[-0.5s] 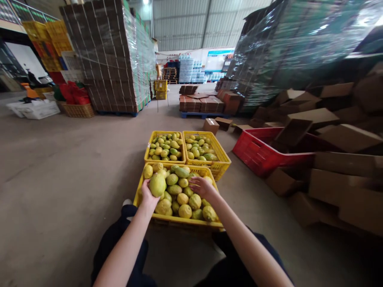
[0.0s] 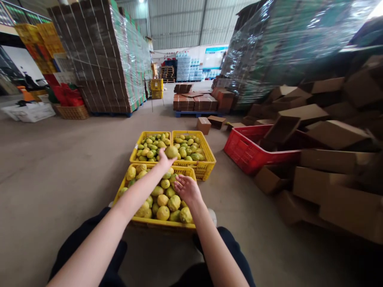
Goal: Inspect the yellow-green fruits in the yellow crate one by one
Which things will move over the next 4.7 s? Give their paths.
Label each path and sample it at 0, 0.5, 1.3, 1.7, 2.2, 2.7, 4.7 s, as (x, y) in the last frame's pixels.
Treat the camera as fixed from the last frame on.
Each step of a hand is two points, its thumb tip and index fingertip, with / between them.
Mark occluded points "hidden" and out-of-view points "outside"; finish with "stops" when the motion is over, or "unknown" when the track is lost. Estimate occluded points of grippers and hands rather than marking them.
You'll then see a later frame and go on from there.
round yellow-green fruit: (171, 152) (181, 148) (197, 142) stops
speckled yellow fruit: hidden hidden (139, 193) (144, 179) (125, 180) (104, 182) (107, 181)
right hand: (178, 178)/(179, 175) (177, 181)/(178, 178) (177, 184)/(177, 179) (170, 184)/(170, 181) (170, 186)/(170, 182) (176, 184)/(177, 181) unknown

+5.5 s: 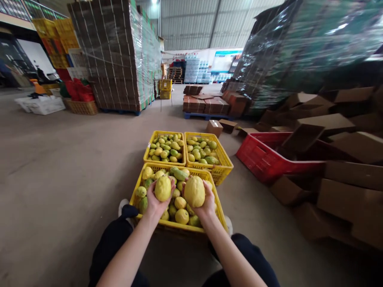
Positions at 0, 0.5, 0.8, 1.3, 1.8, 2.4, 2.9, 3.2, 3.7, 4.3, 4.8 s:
speckled yellow fruit: (163, 189) (170, 192) (170, 194) (170, 193) (170, 189) (166, 186) (160, 185) (164, 183) (158, 184) (166, 196) (164, 185)
large ridged yellow fruit: (194, 191) (188, 195) (191, 197) (189, 197) (187, 196) (187, 191) (187, 191) (189, 188) (193, 192) (193, 195) (186, 186)
left hand: (158, 182)/(163, 175) (166, 183)/(171, 177) (166, 182)/(173, 177) (165, 181)/(172, 175) (164, 181)/(171, 174) (159, 181)/(162, 174) (153, 177)/(165, 174) (156, 178)/(164, 173) (151, 177)/(161, 173) (163, 181)/(164, 185) (157, 179)/(163, 174)
right hand: (200, 179)/(194, 178) (196, 182)/(189, 180) (198, 184)/(190, 181) (196, 183)/(188, 182) (193, 189)/(189, 187) (191, 184)/(188, 183) (195, 187)/(186, 182) (196, 182)/(188, 181) (202, 183)/(191, 181) (197, 182)/(192, 181) (192, 182)/(185, 175)

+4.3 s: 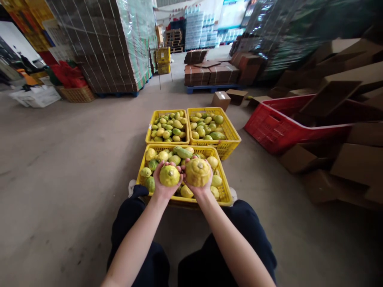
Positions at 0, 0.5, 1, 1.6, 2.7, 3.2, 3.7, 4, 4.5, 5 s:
speckled yellow fruit: (169, 175) (167, 164) (172, 163) (164, 164) (164, 171) (174, 175) (187, 173) (180, 168) (194, 168) (201, 175)
large ridged yellow fruit: (197, 172) (191, 164) (192, 166) (200, 167) (198, 170) (185, 167) (176, 169) (170, 169) (161, 166) (167, 170)
left hand: (165, 160)/(167, 164) (160, 159)/(166, 154) (162, 160)/(168, 154) (155, 161)/(166, 154) (159, 163)/(166, 157) (170, 164)/(172, 162) (166, 161)/(176, 160) (159, 160)/(169, 157) (149, 158)/(162, 152) (159, 160)/(171, 154)
right hand: (201, 159)/(197, 159) (197, 159)/(189, 153) (201, 161)/(191, 158) (207, 162)/(197, 158) (207, 162)/(196, 160) (183, 169)/(192, 155) (179, 170)/(183, 157) (184, 163)/(181, 163) (197, 159)/(191, 157) (204, 162)/(194, 160)

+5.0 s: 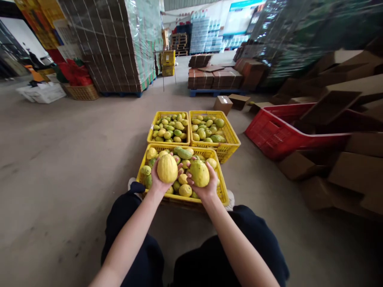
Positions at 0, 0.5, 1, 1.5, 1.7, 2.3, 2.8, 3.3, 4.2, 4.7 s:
speckled yellow fruit: (199, 174) (198, 171) (194, 173) (192, 167) (192, 167) (188, 182) (172, 127) hidden hidden hidden
large ridged yellow fruit: (167, 168) (171, 174) (169, 175) (168, 170) (168, 169) (159, 168) (153, 167) (161, 168) (212, 120) (212, 117)
left hand: (160, 158)/(171, 153) (165, 160)/(175, 155) (161, 159)/(169, 157) (160, 162)/(167, 161) (160, 162)/(168, 160) (149, 162)/(157, 157) (136, 159)/(142, 155) (147, 162)/(153, 159) (207, 119)/(209, 118) (159, 167)/(162, 170)
right hand: (203, 161)/(193, 159) (203, 160)/(194, 156) (198, 163)/(190, 160) (196, 159)/(190, 155) (196, 160)/(189, 156) (190, 175)/(187, 174) (180, 130)/(176, 129) (184, 179)/(182, 182) (193, 205)/(193, 200) (189, 202)/(189, 197)

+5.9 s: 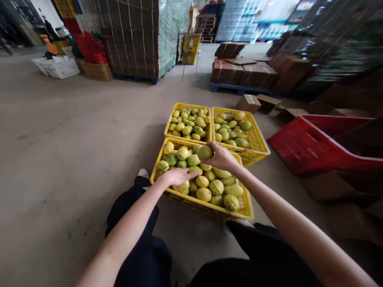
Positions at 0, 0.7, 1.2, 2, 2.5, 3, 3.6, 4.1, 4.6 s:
mottled oblong green fruit: (205, 152) (179, 147) (167, 146) (170, 146) (178, 153) (195, 163) (207, 162) stops
long pointed light-green fruit: (221, 172) (221, 172) (221, 172) (221, 172) (210, 165) (212, 165) (221, 168) stops
right hand: (202, 161)/(204, 146) (200, 175)/(199, 174) unknown

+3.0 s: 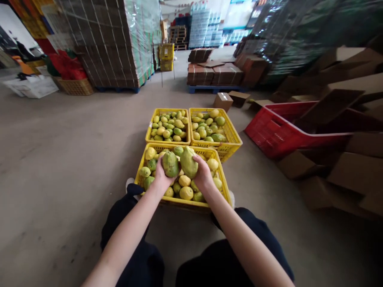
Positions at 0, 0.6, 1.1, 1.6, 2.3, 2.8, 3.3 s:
mottled oblong green fruit: (171, 164) (179, 161) (182, 161) (181, 160) (181, 161) (177, 163) (155, 153)
long pointed light-green fruit: (189, 163) (198, 164) (200, 165) (200, 165) (199, 165) (194, 165) (201, 166)
left hand: (164, 155)/(170, 154) (173, 152)/(179, 151) (175, 152)/(183, 151) (174, 153)/(182, 150) (174, 153)/(181, 151) (171, 152)/(177, 153) (149, 146)/(160, 146)
right hand: (193, 157)/(189, 155) (206, 155)/(196, 153) (210, 154)/(198, 154) (210, 155)/(199, 154) (209, 156)/(205, 152) (202, 156)/(197, 153) (207, 158)/(204, 158)

